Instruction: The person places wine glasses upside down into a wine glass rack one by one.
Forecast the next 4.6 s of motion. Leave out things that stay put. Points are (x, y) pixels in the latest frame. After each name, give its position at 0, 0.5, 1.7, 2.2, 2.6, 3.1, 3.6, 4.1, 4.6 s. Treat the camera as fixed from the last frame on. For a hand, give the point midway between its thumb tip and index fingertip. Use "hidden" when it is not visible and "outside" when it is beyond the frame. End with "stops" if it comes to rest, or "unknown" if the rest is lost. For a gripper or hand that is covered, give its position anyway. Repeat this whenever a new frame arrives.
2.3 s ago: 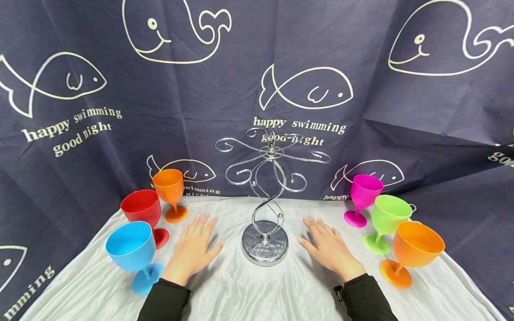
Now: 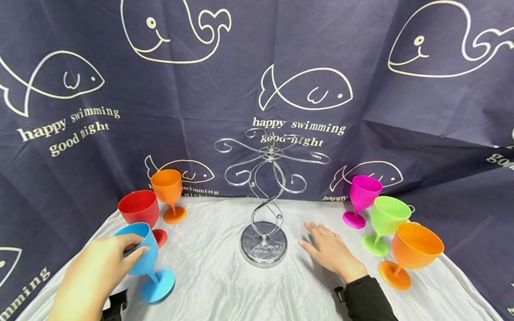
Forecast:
blue plastic wine glass: (141, 257) (146, 250) (184, 238) (197, 238) (215, 242) (234, 243) (244, 241) (250, 238) (251, 234)
left hand: (139, 251) (140, 244) (153, 241) (164, 241) (180, 243) (201, 242) (211, 244) (220, 244) (225, 242)

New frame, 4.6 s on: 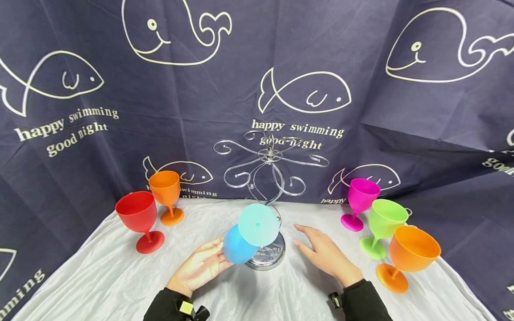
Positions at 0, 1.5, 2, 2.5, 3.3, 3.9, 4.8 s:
blue plastic wine glass: (250, 236) (255, 233) (257, 234) (260, 234) (262, 234) (265, 234) (269, 232)
left hand: (223, 244) (235, 246) (238, 246) (239, 246) (236, 245) (228, 239) (219, 232)
right hand: (292, 235) (258, 228) (255, 228) (258, 227) (260, 226) (262, 227) (267, 224)

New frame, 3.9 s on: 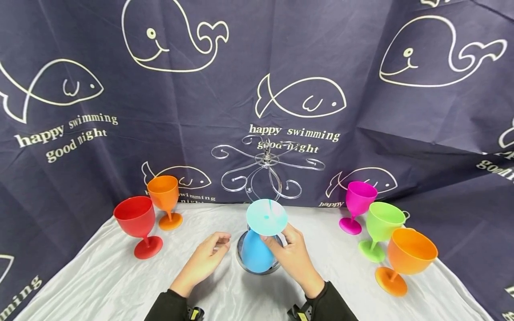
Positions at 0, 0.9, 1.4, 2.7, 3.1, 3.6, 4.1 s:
blue plastic wine glass: (263, 237) (266, 235) (285, 226) (297, 191) (292, 186) (286, 181) (284, 179)
left hand: (227, 243) (217, 236) (218, 236) stops
right hand: (259, 230) (265, 227) (283, 217) (294, 177) (284, 169) (278, 165) (276, 165)

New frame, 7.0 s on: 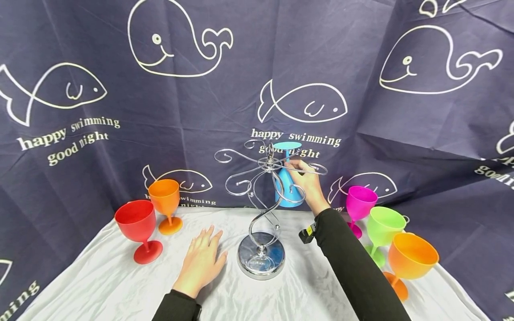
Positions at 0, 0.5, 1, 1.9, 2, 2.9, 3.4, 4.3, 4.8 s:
right hand: (282, 164) (285, 166) (289, 177) (292, 206) (292, 209) (288, 238) (288, 245) (291, 246) (292, 246)

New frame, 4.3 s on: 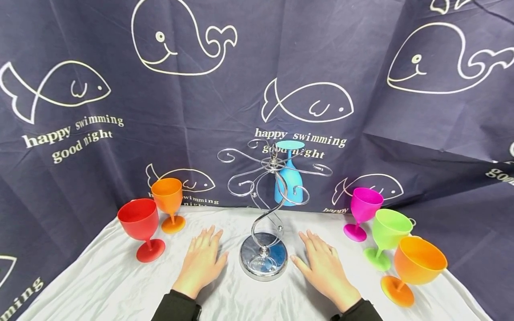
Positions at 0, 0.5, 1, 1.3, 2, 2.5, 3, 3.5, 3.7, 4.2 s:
red plastic wine glass: (142, 228) (142, 228) (142, 228) (142, 228) (142, 228) (142, 228) (139, 229) (140, 226) (140, 223) (154, 223)
left hand: (221, 245) (211, 236) (177, 217) (152, 214) (144, 222) (144, 226) (137, 232) (136, 227) stops

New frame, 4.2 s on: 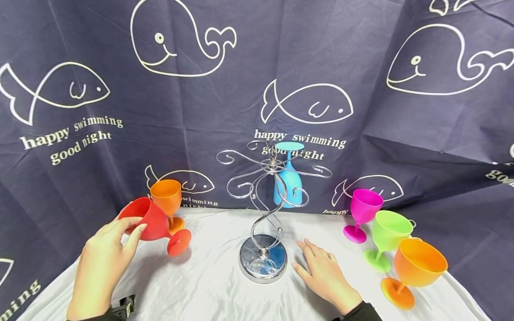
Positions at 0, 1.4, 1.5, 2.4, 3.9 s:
red plastic wine glass: (153, 225) (200, 235) (204, 236) (229, 245) (259, 247)
left hand: (134, 226) (169, 234) (171, 235) (193, 242) (237, 250)

